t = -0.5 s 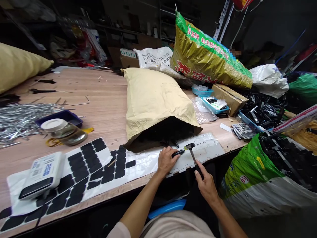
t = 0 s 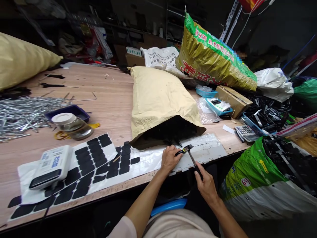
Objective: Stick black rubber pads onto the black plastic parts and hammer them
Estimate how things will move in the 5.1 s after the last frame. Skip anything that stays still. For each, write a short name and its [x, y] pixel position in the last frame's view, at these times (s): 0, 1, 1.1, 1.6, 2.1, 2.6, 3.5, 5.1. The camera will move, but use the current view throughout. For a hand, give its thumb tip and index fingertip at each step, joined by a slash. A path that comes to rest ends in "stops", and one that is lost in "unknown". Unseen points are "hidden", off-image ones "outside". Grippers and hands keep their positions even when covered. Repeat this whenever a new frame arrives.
small hammer with black handle: [192, 157] [204, 152] [205, 153] [204, 153] [204, 153] [193, 155] [203, 153] [205, 154]
black plastic part: [179, 153] [183, 190] [183, 195] hidden hidden hidden hidden hidden
black plastic part: hidden hidden hidden [168, 143] [181, 151] stops
left hand: [181, 153]/[182, 150] [180, 190]/[182, 185] [177, 198]/[179, 192] [165, 145]/[168, 141] [180, 152]/[181, 148] stops
right hand: [197, 172]/[195, 161] [207, 165]/[207, 157] [207, 165]/[207, 157] [206, 165]/[206, 157] [206, 166]/[206, 157] [198, 171]/[196, 159] [204, 166]/[204, 162] [204, 166]/[203, 171]

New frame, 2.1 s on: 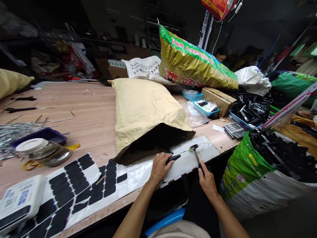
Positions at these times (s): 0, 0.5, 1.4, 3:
small hammer with black handle: [197, 156] [185, 161] [196, 157] [198, 158]
right hand: [200, 169]/[199, 160] [191, 176]/[188, 165] [198, 170]/[198, 166] [198, 170]/[198, 176]

